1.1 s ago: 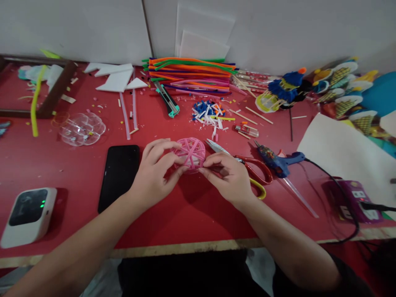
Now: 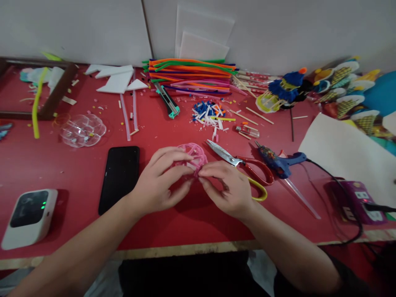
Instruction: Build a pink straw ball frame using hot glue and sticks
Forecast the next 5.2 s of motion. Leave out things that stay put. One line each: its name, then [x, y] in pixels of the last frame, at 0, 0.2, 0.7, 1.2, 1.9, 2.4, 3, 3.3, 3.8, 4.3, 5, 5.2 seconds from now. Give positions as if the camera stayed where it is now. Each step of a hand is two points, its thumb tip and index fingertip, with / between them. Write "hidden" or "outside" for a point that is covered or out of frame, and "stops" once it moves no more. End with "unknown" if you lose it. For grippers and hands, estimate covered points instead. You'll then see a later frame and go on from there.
pink straw ball frame: [192, 159] [192, 159] [191, 160] [189, 162] [187, 162] [188, 162] [198, 152] [196, 155] [194, 156] [194, 155] [198, 154] [199, 152]
left hand: [186, 178]/[194, 174] [188, 179]/[194, 176] [192, 179]/[194, 176] [192, 180]/[192, 177] [191, 179]/[188, 178] [190, 179]/[190, 178] [179, 161]/[175, 142] [177, 157]/[175, 153] [183, 161]/[177, 156] [180, 157]/[177, 148] [176, 153]/[175, 148] [176, 153]/[176, 148]
right hand: [203, 179]/[198, 178] [203, 179]/[199, 178] [203, 177]/[197, 180] [201, 177]/[193, 170] [198, 176]/[189, 169] [201, 173]/[190, 174] [208, 168]/[202, 169] [208, 170]/[200, 171] [206, 171]/[198, 174] [206, 170]/[199, 173] [208, 168]/[203, 170] [211, 165]/[206, 168]

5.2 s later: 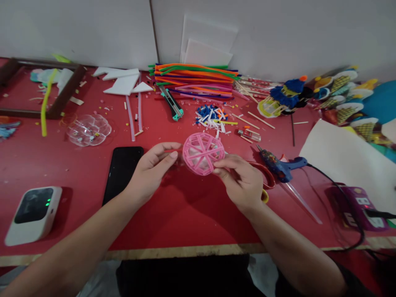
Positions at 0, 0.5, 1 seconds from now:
left hand: [181, 154]/[180, 149] [179, 152]/[175, 146] [167, 143]/[167, 133]
right hand: [215, 167]/[210, 169] [218, 161]/[219, 159] [215, 163]/[214, 162]

